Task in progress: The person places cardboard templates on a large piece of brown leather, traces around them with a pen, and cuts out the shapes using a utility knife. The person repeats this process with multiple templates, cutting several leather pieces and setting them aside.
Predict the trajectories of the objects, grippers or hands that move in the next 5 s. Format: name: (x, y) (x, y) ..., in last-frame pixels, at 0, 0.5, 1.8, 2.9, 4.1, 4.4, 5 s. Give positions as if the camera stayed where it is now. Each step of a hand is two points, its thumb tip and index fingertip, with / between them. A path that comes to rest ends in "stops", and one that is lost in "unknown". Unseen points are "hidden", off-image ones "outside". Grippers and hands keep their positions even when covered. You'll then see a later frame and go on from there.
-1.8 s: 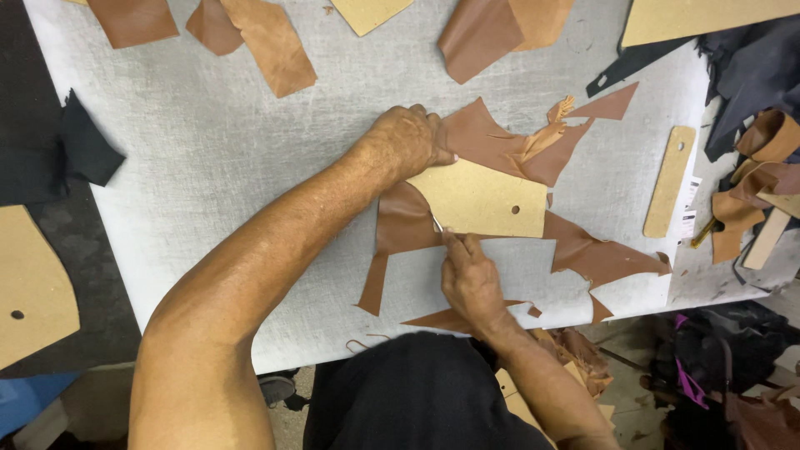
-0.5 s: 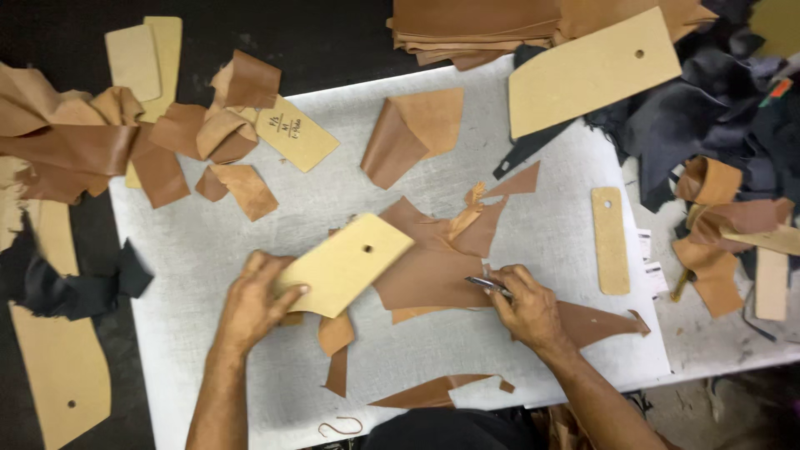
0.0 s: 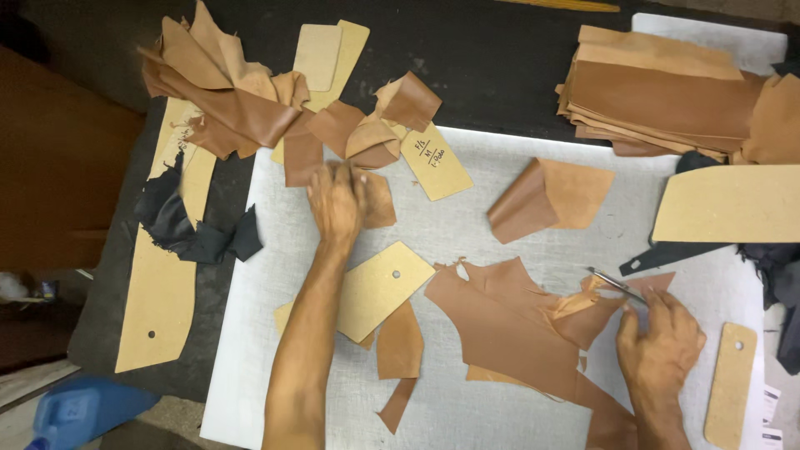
metal utility knife: (618, 286) (638, 288) stops
tan cut leather panel: (360, 138) (392, 230) (511, 394) (468, 353) hidden hidden hidden
ragged brown leather offcut: (550, 297) (550, 297) (550, 297) (550, 297) (550, 297) (547, 315) (527, 418)
tapered brown leather offcut: (609, 425) (609, 425) (609, 425) (609, 425) (609, 425) (609, 425) outside
left hand: (364, 182)/(351, 166) (414, 223)/(421, 205) (478, 384)/(503, 402) (432, 312)/(422, 304) (591, 93)/(572, 87) (479, 291)/(465, 272) (460, 449)/(458, 436)
right hand: (624, 309)/(637, 296) (566, 420)/(570, 401) (637, 385)/(654, 365) (482, 416)/(490, 380) (567, 344)/(574, 341) (580, 338)/(596, 325) outside

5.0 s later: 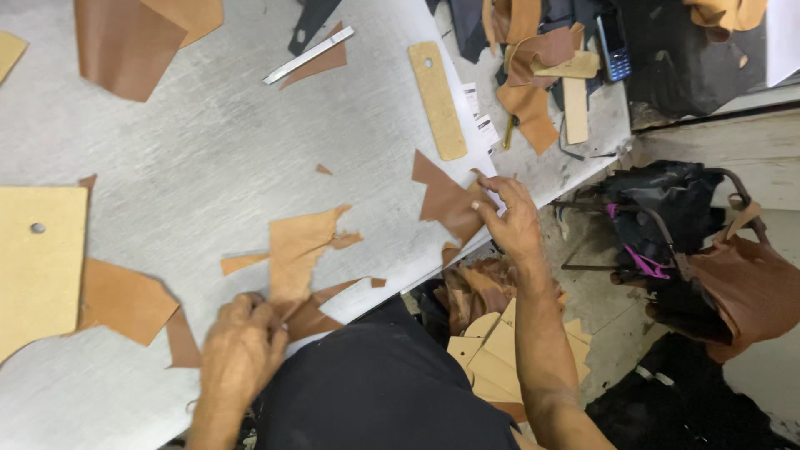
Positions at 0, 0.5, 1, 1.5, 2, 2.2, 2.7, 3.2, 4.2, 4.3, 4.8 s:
cardboard template with curved notch: (35, 265) (35, 265) (35, 265) (35, 265) (35, 265) (35, 265) (35, 265) (35, 265) outside outside outside
ragged brown leather offcut: (300, 256) (163, 277) (283, 351) hidden hidden hidden hidden hidden hidden hidden hidden
tapered brown leather offcut: (450, 200) (356, 221) (326, 241) (316, 290) (207, 199) (215, 204) (223, 208) (213, 230) (166, 281) (183, 337) hidden
tan leather offcut with brown tail: (129, 304) (129, 304) (129, 304) (129, 304) (129, 304) (129, 304) (129, 304) (112, 254) (167, 285) hidden hidden
thin leather sliver: (242, 262) (263, 277) (213, 281) stops
left hand: (284, 324)/(275, 316) (138, 297)/(124, 294) (261, 321)/(270, 300) (319, 293)/(331, 257) (173, 234)/(151, 226) (157, 226)/(145, 224) (160, 238)/(153, 236) (124, 280)/(73, 284) (41, 292)/(17, 268) outside outside
right hand: (481, 201)/(489, 179) (389, 210)/(391, 205) (346, 223)/(352, 216) (334, 266)/(327, 259) (303, 157)/(303, 132) (297, 151)/(312, 132) (310, 144)/(312, 141) (245, 207)/(225, 205) (209, 273)/(186, 263) (230, 295)/(224, 287) outside

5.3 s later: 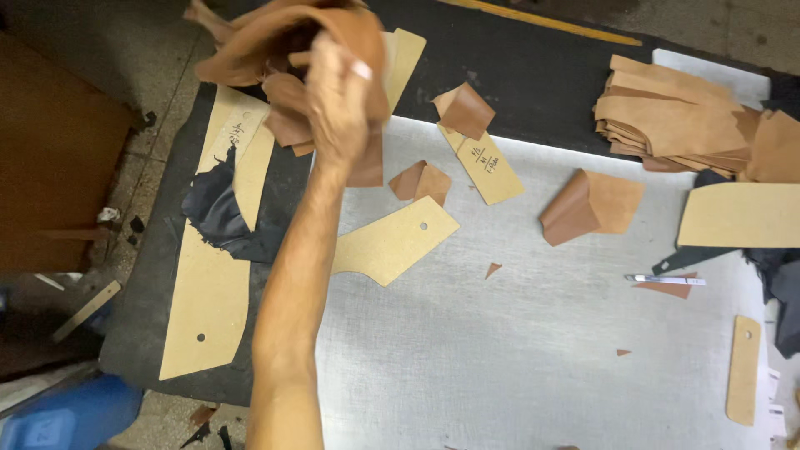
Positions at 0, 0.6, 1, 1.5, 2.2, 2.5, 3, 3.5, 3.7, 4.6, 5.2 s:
cardboard template with curved notch: (390, 243) (390, 243) (417, 258) (610, 410) hidden hidden hidden hidden hidden hidden hidden
large brown leather hide: (294, 56) (543, 371) (538, 422) (506, 422) (530, 445) (509, 431) outside outside outside (433, 326) (463, 341)
left hand: (357, 68)/(353, 68) (447, 381)/(449, 337) (407, 306)/(394, 284) (571, 424)/(563, 414) (469, 439)/(464, 419) (342, 444)/(308, 408) (472, 436)/(460, 356) outside outside (264, 412)/(237, 427) (261, 405)/(259, 389)
right hand: (593, 436)/(602, 427) outside outside outside outside (642, 445)/(647, 432) outside outside outside outside outside

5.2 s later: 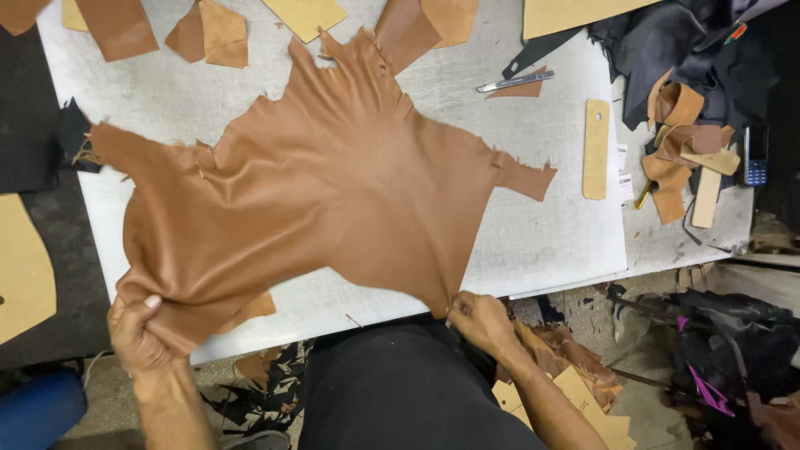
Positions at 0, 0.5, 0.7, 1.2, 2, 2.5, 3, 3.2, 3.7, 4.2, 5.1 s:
large brown leather hide: (331, 194) (307, 242) (324, 240) (433, 317) (327, 165) (325, 176) (347, 195) (370, 199) (400, 205) (376, 181) (358, 192)
long curved cardboard template: (22, 250) (22, 250) (22, 250) (22, 250) (22, 250) (22, 250) (22, 250) (22, 250) (22, 250) (22, 250) outside
left hand: (159, 308)/(150, 295) (161, 350)/(117, 347) (183, 268)/(133, 282) (384, 310)/(380, 312) (158, 232)/(128, 237) (123, 261)/(104, 263) (185, 284)/(170, 271) (297, 231)/(263, 195) (485, 261)/(477, 202) (495, 246)/(491, 193) (114, 289)/(43, 297)
right hand: (452, 315)/(457, 320) (436, 188)/(441, 168) (396, 135)/(398, 104) (610, 260)/(618, 256) (561, 204)/(588, 191) (561, 206)/(568, 216) (573, 214)/(583, 226) (586, 212)/(593, 220) (591, 208)/(601, 210) (515, 202)/(516, 178) (309, 243)/(301, 194)

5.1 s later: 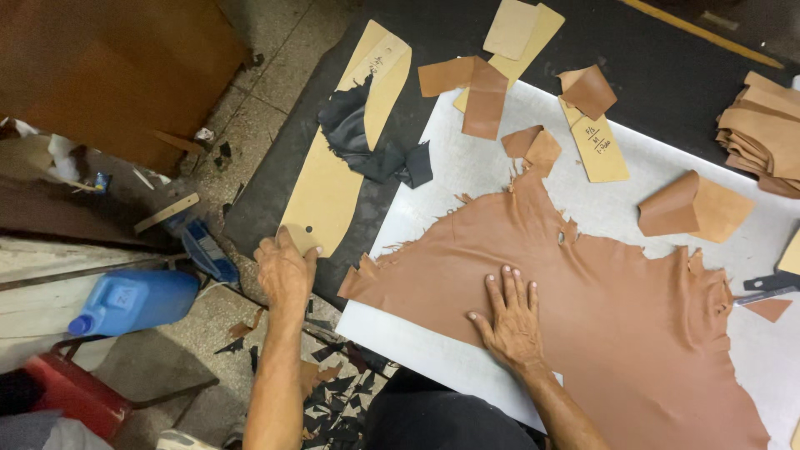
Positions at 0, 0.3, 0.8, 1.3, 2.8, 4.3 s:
large brown leather hide: (562, 306) (562, 306) (562, 306) (539, 294) stops
long curved cardboard template: (340, 156) (335, 134) (350, 129) (494, 212) (539, 341) (529, 348)
left hand: (318, 252)/(279, 227) (292, 225)/(280, 207) (289, 213)/(294, 193) (379, 261)/(401, 249) (388, 325)/(395, 314) (354, 327)/(355, 321)
right hand: (470, 314)/(490, 276) (470, 310)/(488, 273) (493, 301)/(497, 285) (592, 423)/(598, 409) (635, 415)/(651, 411) outside

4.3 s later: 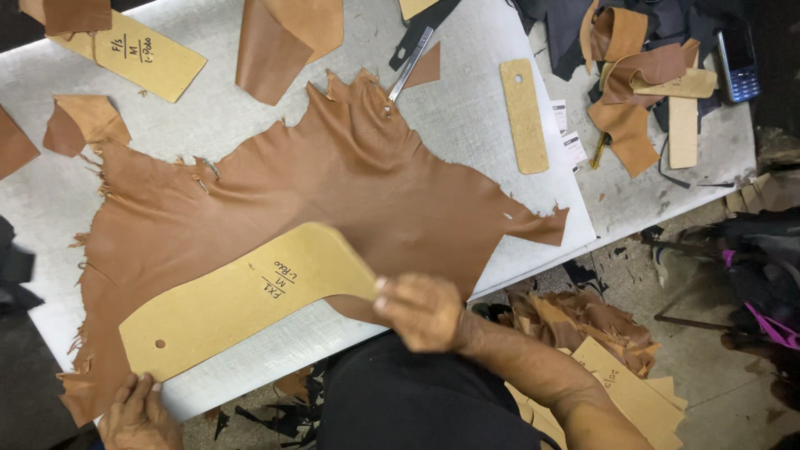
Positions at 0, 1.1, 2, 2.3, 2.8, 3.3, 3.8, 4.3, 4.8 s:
metal utility knife: (411, 64) (411, 64) (411, 64) (411, 64) (411, 64) (411, 64) (411, 64) (409, 58) (549, 114)
large brown leather hide: (306, 206) (306, 206) (306, 206) (306, 206) (257, 204) (224, 216) stops
long curved cardboard template: (256, 294) (283, 261) (253, 278) (248, 281) (255, 274) (245, 281) (243, 288) (255, 279) (279, 270)
left hand: (154, 393)/(151, 388) (153, 381)/(143, 374) (144, 390)/(131, 381) (145, 378)/(134, 372) (174, 373)/(127, 382) (168, 364)/(112, 376) (172, 369)/(125, 380) (166, 368)/(114, 365) (230, 350)/(214, 337)
right hand: (385, 302)/(381, 294) (446, 206)/(446, 202) (406, 226)/(402, 215) (439, 217)/(438, 197) (523, 201)/(533, 198) (397, 249)/(392, 225) (394, 247)/(392, 223) (409, 50)/(397, 45) (556, 101)/(562, 99)

